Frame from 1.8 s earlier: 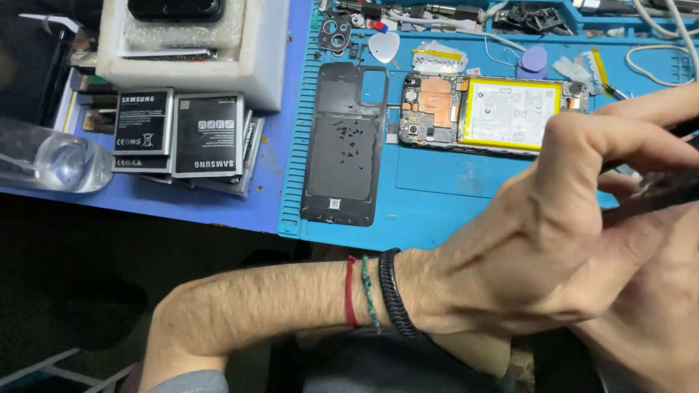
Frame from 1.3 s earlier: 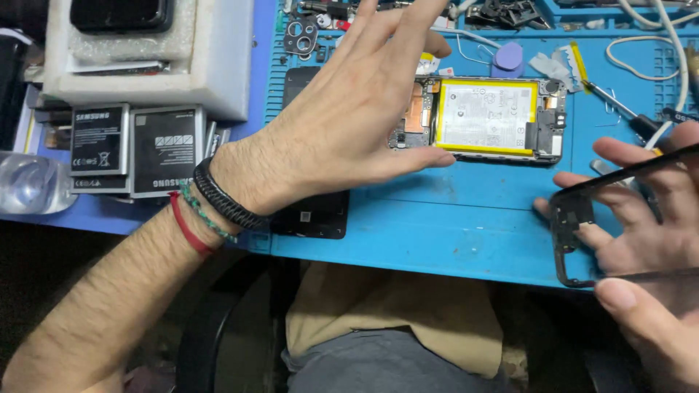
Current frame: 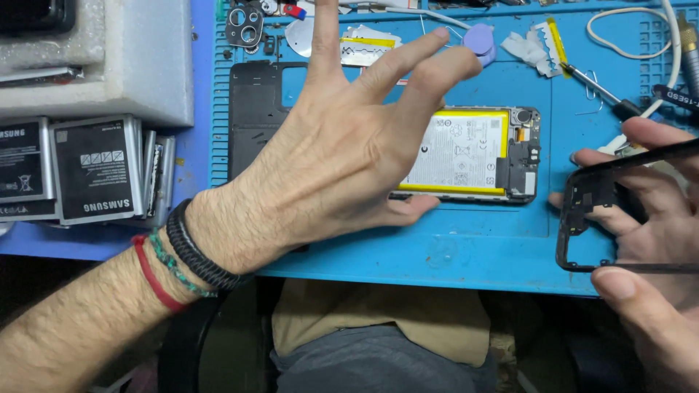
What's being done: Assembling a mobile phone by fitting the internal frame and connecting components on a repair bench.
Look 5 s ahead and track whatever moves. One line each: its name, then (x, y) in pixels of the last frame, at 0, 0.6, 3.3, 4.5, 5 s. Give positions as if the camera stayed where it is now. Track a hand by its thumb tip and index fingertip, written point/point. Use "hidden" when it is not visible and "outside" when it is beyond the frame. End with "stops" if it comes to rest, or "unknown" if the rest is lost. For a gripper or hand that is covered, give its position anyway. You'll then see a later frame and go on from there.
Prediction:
black plastic phone midframe: (650, 213) (665, 252) (584, 166) (427, 184) (410, 194)
opened phone with yellow-edged battery: (439, 154) (427, 179) (430, 183) stops
left hand: (441, 190)/(461, 57) (465, 270)/(499, 179) (327, 225)/(242, 99) (337, 240)/(323, 116) (356, 257)/(324, 133)
right hand: (597, 263)/(656, 134) (679, 286)/(669, 173) (555, 220)/(560, 117) (520, 243)/(483, 124) unknown

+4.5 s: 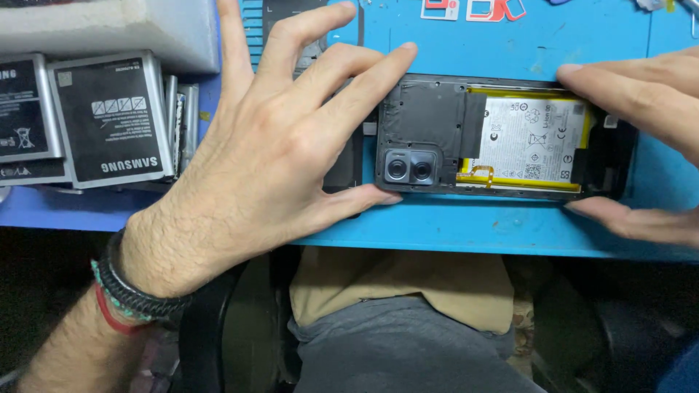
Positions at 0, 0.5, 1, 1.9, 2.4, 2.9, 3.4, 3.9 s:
black plastic phone midframe: (505, 138) (510, 143) (499, 194) (495, 258) (475, 236) (473, 243) (471, 232) (490, 256)
left hand: (396, 205)/(402, 45) (420, 224)/(412, 65) (432, 206)/(428, 169) (432, 245)/(424, 238) (405, 253)/(413, 230) (388, 217)/(404, 213) (368, 187)/(366, 215) (362, 207)/(352, 248)

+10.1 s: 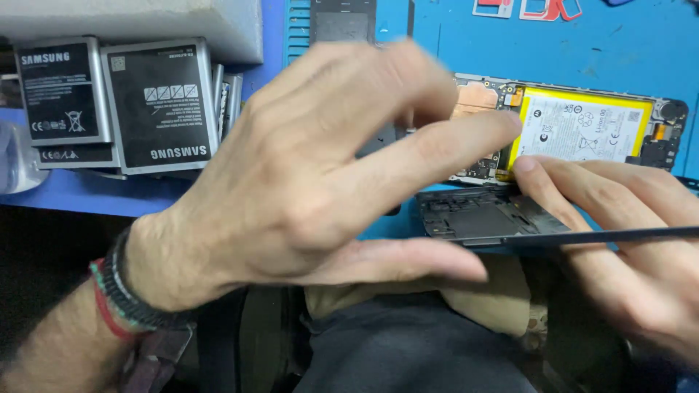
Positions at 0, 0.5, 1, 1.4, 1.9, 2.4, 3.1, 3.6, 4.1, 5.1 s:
black plastic phone midframe: (557, 222) (590, 211) (548, 156) (559, 164) (527, 158) (544, 165) (542, 162) (549, 163) (554, 164) (584, 171)
opened phone with yellow-edged battery: (555, 133) (555, 133) (555, 133) (555, 133) (555, 133) (555, 133) (555, 133) (555, 133) (558, 164) (599, 187)
left hand: (475, 270)/(496, 122) (473, 213)/(475, 184) (484, 156)/(517, 90) (473, 117)/(491, 92) (519, 144)/(524, 62) (499, 221)/(577, 93) (495, 222)/(570, 94) (494, 227)/(554, 99) (492, 249)/(556, 98) (610, 234)/(621, 127)

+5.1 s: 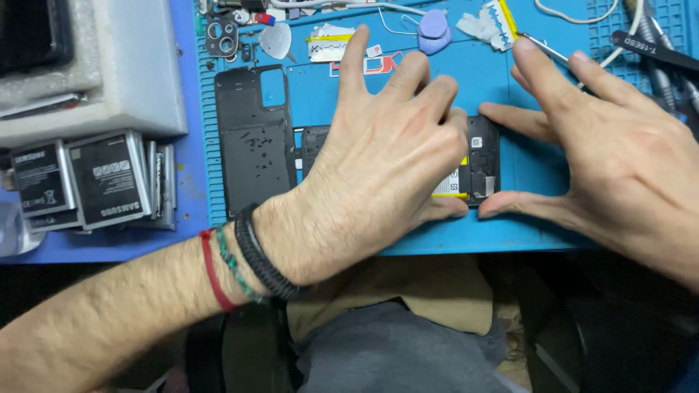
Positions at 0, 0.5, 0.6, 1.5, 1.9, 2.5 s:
black plastic phone midframe: (421, 164) (398, 165) (401, 165) (370, 157) (417, 160) (392, 155)
opened phone with yellow-edged battery: (437, 175) (406, 165) (409, 165) (391, 156) stops
left hand: (466, 211)/(438, 127) (408, 211)/(375, 138) (409, 208)/(373, 147) (354, 225)/(316, 103) (367, 198)/(337, 89) (364, 179)/(332, 99)
right hand: (483, 216)/(525, 49) (479, 216)/(469, 85) (477, 218)/(469, 92) unknown

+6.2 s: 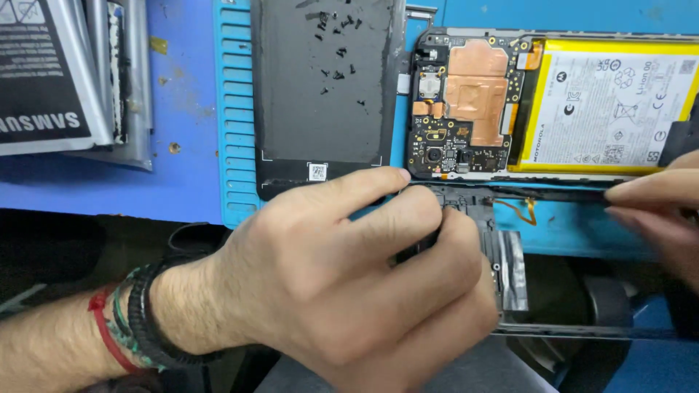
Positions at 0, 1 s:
left hand: (472, 272)/(449, 270) (450, 282)/(393, 311)
right hand: (614, 180)/(613, 155) (620, 215)/(565, 204)

